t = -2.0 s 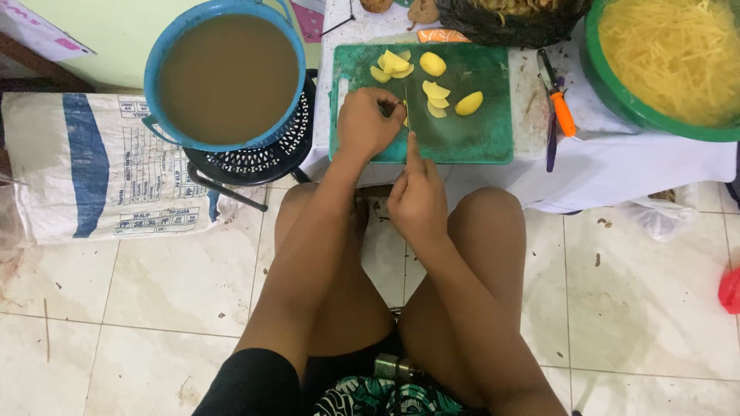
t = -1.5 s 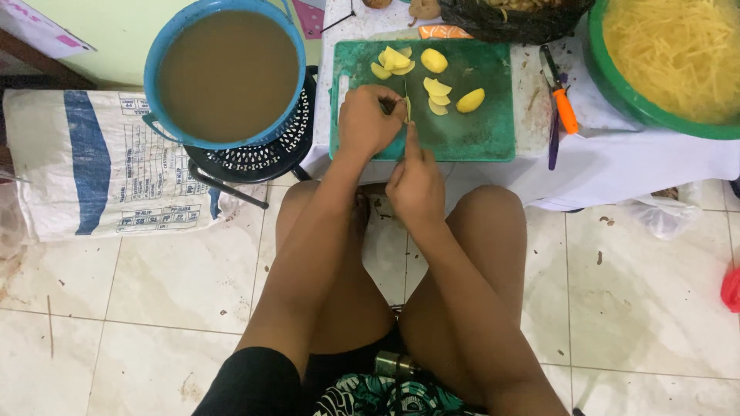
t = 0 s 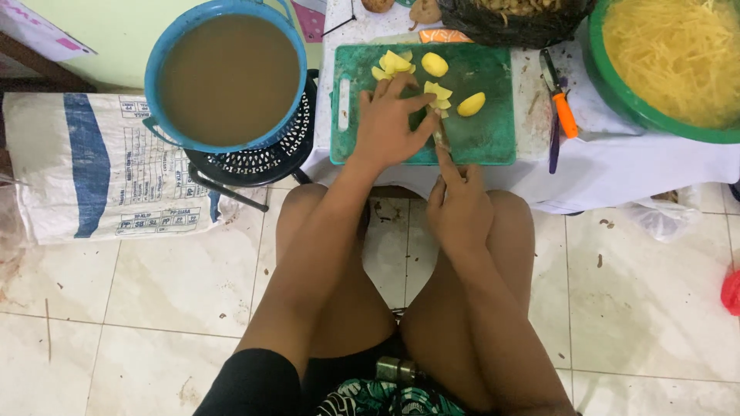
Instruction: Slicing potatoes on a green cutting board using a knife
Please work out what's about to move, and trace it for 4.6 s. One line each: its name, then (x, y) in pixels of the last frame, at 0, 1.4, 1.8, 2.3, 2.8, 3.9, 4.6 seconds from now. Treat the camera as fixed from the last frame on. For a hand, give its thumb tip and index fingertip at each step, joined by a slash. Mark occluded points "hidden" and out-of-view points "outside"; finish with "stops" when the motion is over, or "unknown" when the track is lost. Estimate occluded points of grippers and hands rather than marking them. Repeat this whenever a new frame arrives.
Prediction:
black-handled kitchen knife: (439, 136) (410, 131) (406, 132) (408, 132) (407, 131) (406, 121) (415, 141)
left hand: (436, 115)/(433, 98) (395, 109)/(396, 103) stops
right hand: (443, 186)/(438, 149) (415, 178)/(416, 140) (408, 179)/(411, 140) (408, 182)/(411, 141) (408, 181)/(410, 141) (404, 178)/(411, 134) (419, 194)/(419, 155)

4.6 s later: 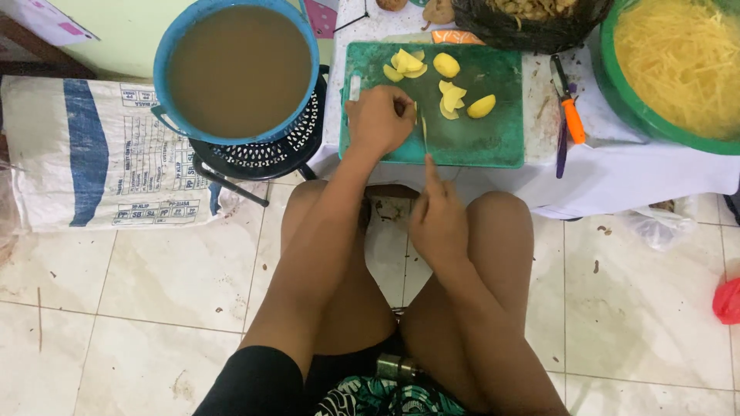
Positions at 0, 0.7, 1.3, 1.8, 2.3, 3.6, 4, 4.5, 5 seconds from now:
black-handled kitchen knife: (425, 141) (450, 123) (439, 133) (436, 138) (424, 137) (422, 134) (420, 132) (419, 130) (431, 132)
left hand: (404, 108)/(408, 107) (450, 114)/(446, 97) (388, 112)/(415, 90) (411, 119)/(411, 113) (406, 116)/(411, 113) (403, 115)/(407, 114) (402, 115)/(405, 114) (406, 112)/(407, 113) (399, 105)/(402, 102)
right hand: (427, 194)/(429, 156) (449, 173)/(448, 138) (439, 174)/(445, 139) (438, 172)/(441, 138) (425, 175)/(431, 140) (425, 176)/(428, 135) (424, 172)/(426, 133) (420, 173)/(425, 134) (437, 179)/(434, 142)

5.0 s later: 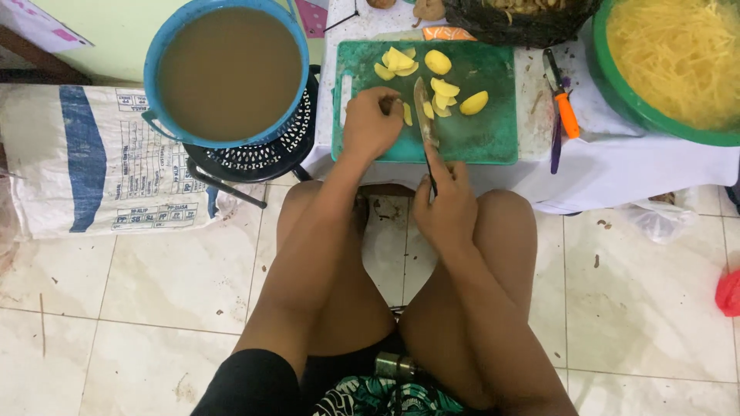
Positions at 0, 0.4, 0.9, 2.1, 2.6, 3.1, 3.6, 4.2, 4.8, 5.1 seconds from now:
black-handled kitchen knife: (425, 129) (416, 129) (439, 135) (511, 122) (507, 123) (495, 125) (472, 126) (490, 117) (425, 146) (423, 146)
peeled potato piece: (407, 114) (408, 105) (410, 90) stops
peeled potato piece: (474, 103) (474, 103) (474, 103) (474, 103) (477, 106) (415, 128) stops
pile of potato slices: (444, 97) (444, 97) (444, 97) (444, 97) (444, 97) (444, 97) (447, 89) (473, 80) stops
thin potato slice: (428, 110) (409, 107) (393, 90) hidden hidden hidden hidden hidden hidden hidden
left hand: (393, 103)/(396, 100) (413, 115)/(388, 86) (393, 101)/(377, 71) (415, 96)/(427, 73) (469, 115)/(472, 99) (409, 127)/(417, 122) (411, 118)/(420, 114) (410, 139)/(415, 117) (409, 126)/(408, 119) (408, 122)/(410, 116)
right hand: (433, 176)/(429, 139) (423, 172)/(414, 140) (443, 187)/(440, 150) (512, 158)/(525, 121) (509, 160)/(520, 122) (515, 146)/(515, 133) (491, 141)/(488, 130) (503, 137)/(503, 127) (426, 183)/(432, 153) (423, 180)/(428, 152)

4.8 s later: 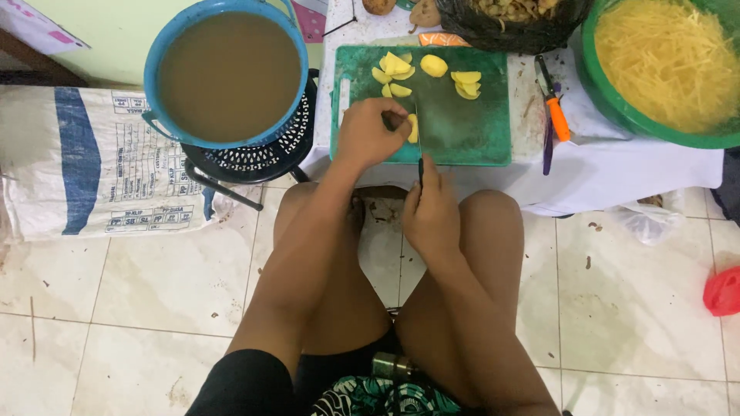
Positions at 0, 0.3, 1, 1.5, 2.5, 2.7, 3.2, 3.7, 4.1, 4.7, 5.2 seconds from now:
black-handled kitchen knife: (420, 148) (418, 148) (419, 138) (418, 138) (417, 144) (418, 154) (415, 139) (422, 150) (445, 131) (443, 136) (436, 139)
thin potato slice: hidden hidden hidden hidden hidden hidden hidden (422, 136) (445, 110) (451, 116) (452, 117)
left hand: (404, 128)/(403, 121) (403, 124)/(405, 119) (408, 118)/(404, 118) (408, 120)/(404, 119) (406, 120)/(404, 118) (406, 120)/(405, 119) (404, 121)/(404, 118) (404, 122)/(404, 118) (425, 136)/(435, 112) (427, 150)/(440, 114) (401, 111)/(405, 88)
right hand: (421, 184)/(427, 154) (418, 181)/(423, 153) (418, 186)/(422, 147) (416, 188)/(422, 148) (417, 195)/(422, 155) (418, 206)/(422, 166) (414, 184)/(420, 146) (422, 197)/(426, 160) (440, 179)/(443, 142) (439, 182)/(442, 145) (433, 179)/(440, 143)

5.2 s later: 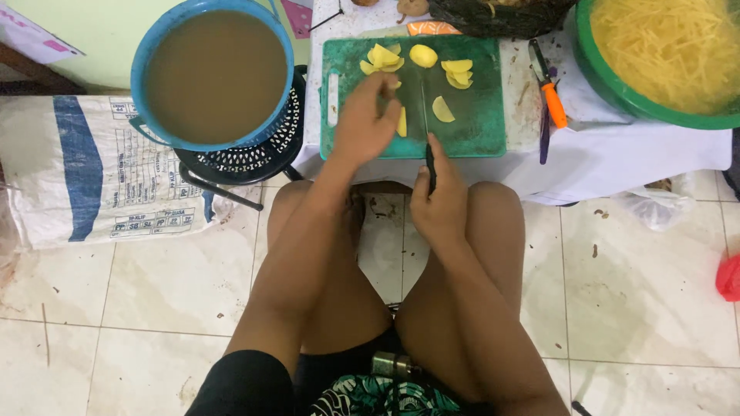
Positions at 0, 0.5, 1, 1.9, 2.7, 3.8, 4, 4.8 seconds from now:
black-handled kitchen knife: (427, 133) (407, 136) (405, 134) (405, 140) (405, 136) (435, 133) (431, 133) (407, 139)
left hand: (391, 105)/(394, 82) (394, 116)/(394, 113) (393, 116)/(393, 114) (394, 116)/(394, 114) (393, 115)/(393, 114) (425, 139)/(435, 102) (427, 139)/(437, 109) (396, 119)/(394, 118)
right hand: (424, 175)/(430, 137) (408, 176)/(410, 137) (406, 180)/(410, 143) (405, 189)/(409, 151) (406, 184)/(410, 147) (433, 184)/(432, 145) (429, 186)/(431, 146) (409, 179)/(413, 143)

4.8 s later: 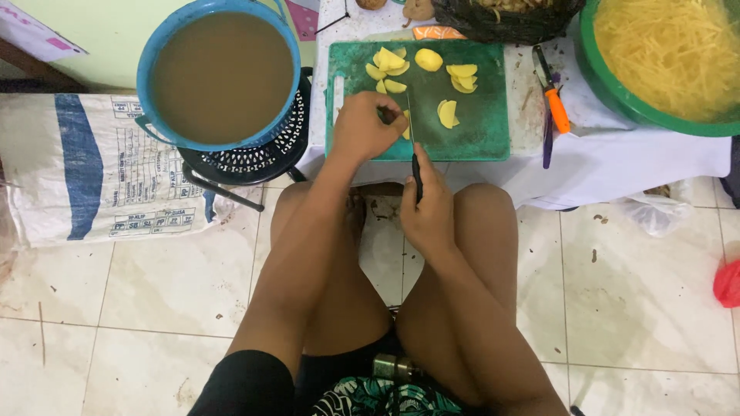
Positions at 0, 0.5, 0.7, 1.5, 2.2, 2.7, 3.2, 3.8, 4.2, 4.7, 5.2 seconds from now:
black-handled kitchen knife: (412, 140) (409, 141) (410, 139) (408, 139) (409, 130) (408, 136) (416, 149) (443, 126) (438, 125) (425, 138) (410, 144)
thin potato slice: hidden hidden hidden hidden hidden hidden (415, 136) (446, 113) (449, 119) (457, 132) (457, 132)
left hand: (400, 120)/(398, 118) (397, 119)/(397, 116) (399, 119)/(397, 115) (400, 120)/(396, 117) (398, 118)/(396, 118) (397, 120)/(396, 124) (398, 121)/(397, 121) (437, 138)/(436, 115) (444, 128)/(442, 115) (396, 112)/(399, 99) (399, 124)/(395, 114)
right hand: (413, 180)/(418, 144) (409, 184)/(414, 147) (409, 184)/(414, 147) (406, 184)/(412, 145) (407, 174)/(413, 138) (406, 179)/(412, 144) (417, 194)/(420, 155) (439, 171)/(440, 137) (435, 172)/(435, 147) (424, 173)/(430, 140) (411, 184)/(416, 146)

